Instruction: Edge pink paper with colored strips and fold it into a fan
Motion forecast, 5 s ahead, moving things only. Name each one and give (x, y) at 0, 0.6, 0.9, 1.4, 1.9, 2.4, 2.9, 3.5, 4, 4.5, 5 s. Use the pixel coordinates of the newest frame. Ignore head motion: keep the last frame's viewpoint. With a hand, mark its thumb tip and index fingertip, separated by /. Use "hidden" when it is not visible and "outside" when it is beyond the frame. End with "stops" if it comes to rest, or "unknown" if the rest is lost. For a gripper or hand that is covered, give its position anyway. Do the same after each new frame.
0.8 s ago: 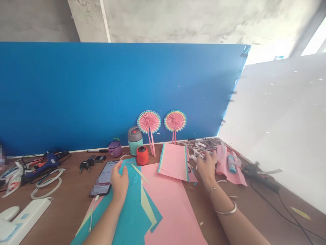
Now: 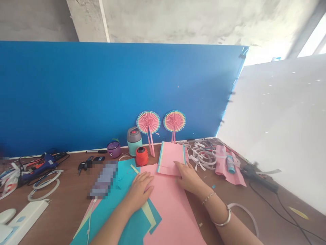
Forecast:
pink paper sheet edged with teal and yellow strips: (172, 159) (200, 144) (180, 157) (167, 174) (160, 168) (157, 185) (158, 184) (157, 183) (157, 180) stops
left hand: (152, 187)/(155, 177) (147, 180)/(151, 171) (152, 182)/(151, 165) (144, 179)/(153, 169) (142, 176)/(147, 166) (143, 209)/(151, 202) (148, 212)/(148, 213) (147, 212)/(144, 215) (143, 201)/(143, 208) (143, 198)/(142, 206) (141, 200)/(141, 205)
right hand: (182, 177)/(173, 164) (199, 155)/(199, 156) (177, 170)/(178, 171) (172, 179)/(166, 174) (178, 170)/(173, 164) (179, 198)/(169, 192) (183, 199)/(172, 195) (177, 204)/(178, 204) (177, 195)/(175, 200) (178, 193)/(178, 197) (178, 194)/(179, 197)

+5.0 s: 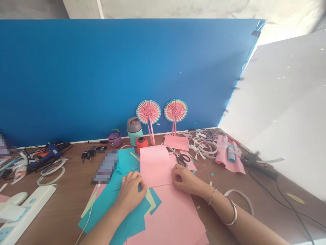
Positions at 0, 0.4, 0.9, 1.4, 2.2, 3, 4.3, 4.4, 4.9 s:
left hand: (142, 185)/(142, 190) (141, 188)/(157, 181) (144, 188)/(157, 187) (132, 193)/(150, 188) (130, 183)/(137, 188) (148, 165)/(144, 180) (142, 180)/(149, 176) stops
right hand: (178, 181)/(178, 183) (178, 181)/(165, 181) (173, 184)/(165, 187) (180, 183)/(170, 187) (177, 179)/(178, 185) (172, 178)/(168, 176) (180, 174)/(177, 177) (179, 177)/(175, 181) (179, 176)/(178, 178)

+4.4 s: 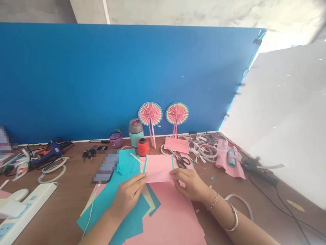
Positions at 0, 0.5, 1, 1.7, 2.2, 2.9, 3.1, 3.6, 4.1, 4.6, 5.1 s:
pink paper sheet edged with teal and yellow strips: (160, 169) (160, 169) (155, 154) (153, 166) stops
left hand: (143, 184)/(150, 180) (144, 182)/(150, 180) (139, 184)/(148, 179) (146, 186)/(150, 189) (151, 185)/(152, 190) (145, 181)/(142, 187) (145, 181)/(142, 188) (144, 183)/(142, 188) (141, 187)/(160, 185) (139, 187)/(151, 188) (139, 187)/(151, 188)
right hand: (179, 180)/(175, 184) (179, 179)/(178, 181) (179, 177)/(174, 181) (171, 181)/(169, 186) (168, 183)/(166, 187) (169, 177)/(175, 181) (169, 178)/(175, 181) (170, 179)/(176, 181) (172, 178)/(164, 179) (174, 180)/(162, 178) (170, 177)/(174, 181)

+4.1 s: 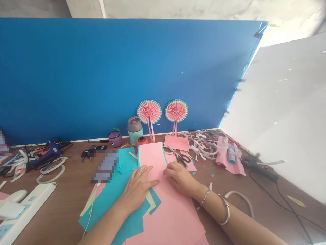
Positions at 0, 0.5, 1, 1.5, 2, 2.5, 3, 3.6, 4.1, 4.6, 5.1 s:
pink paper sheet edged with teal and yellow strips: (153, 163) (153, 163) (153, 163) (153, 163) (153, 163) (153, 163) (154, 161) (146, 154) (159, 169) (160, 167) (159, 166)
left hand: (141, 186)/(160, 182) (139, 186)/(151, 186) (139, 185)/(151, 186) (137, 186)/(150, 186) (138, 185)/(146, 184) (139, 190)/(145, 184) (137, 175)/(144, 171) (142, 175)/(146, 169) (150, 182)/(157, 177) (149, 182)/(153, 184) (139, 179)/(146, 175)
right hand: (172, 176)/(164, 176) (174, 177)/(162, 176) (170, 174)/(174, 178) (169, 175)/(176, 175) (169, 175)/(178, 172) (169, 174)/(176, 170) (169, 176)/(170, 180) (162, 183)/(161, 182) (165, 185)/(163, 187) (168, 184)/(166, 189) (177, 178)/(172, 180)

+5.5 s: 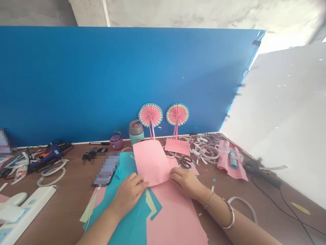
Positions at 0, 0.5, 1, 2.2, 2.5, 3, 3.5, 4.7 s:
left hand: (144, 184)/(149, 185) (147, 186)/(152, 189) (151, 189)/(154, 193) (145, 185)/(143, 191) (145, 186)/(143, 192) (145, 186)/(143, 192) (143, 190)/(161, 186) (153, 188)/(153, 193)
right hand: (175, 177)/(172, 181) (169, 183)/(167, 187) (166, 186)/(166, 190) (172, 181)/(176, 183) (172, 182)/(176, 183) (172, 182)/(177, 183) (175, 181)/(167, 176) (168, 184)/(168, 190)

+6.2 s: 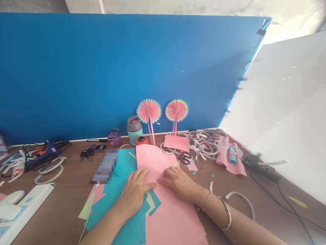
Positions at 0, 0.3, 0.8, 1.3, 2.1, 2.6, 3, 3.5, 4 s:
pink paper sheet edged with teal and yellow strips: (154, 165) (154, 166) (154, 165) (154, 166) (154, 167) (154, 162) (148, 166) (147, 169) (151, 167)
left hand: (140, 187)/(157, 185) (141, 187)/(157, 186) (147, 189)/(159, 188) (139, 188)/(150, 191) (138, 189)/(145, 191) (133, 172)/(133, 184) (143, 178)/(148, 177) (146, 184)/(156, 173) (148, 188)/(149, 192)
right hand: (170, 183)/(157, 181) (170, 184)/(159, 183) (168, 185)/(160, 186) (180, 183)/(176, 188) (176, 182)/(170, 183) (172, 174)/(171, 176) (164, 187)/(162, 185) (158, 200)/(157, 192) (176, 182)/(172, 185)

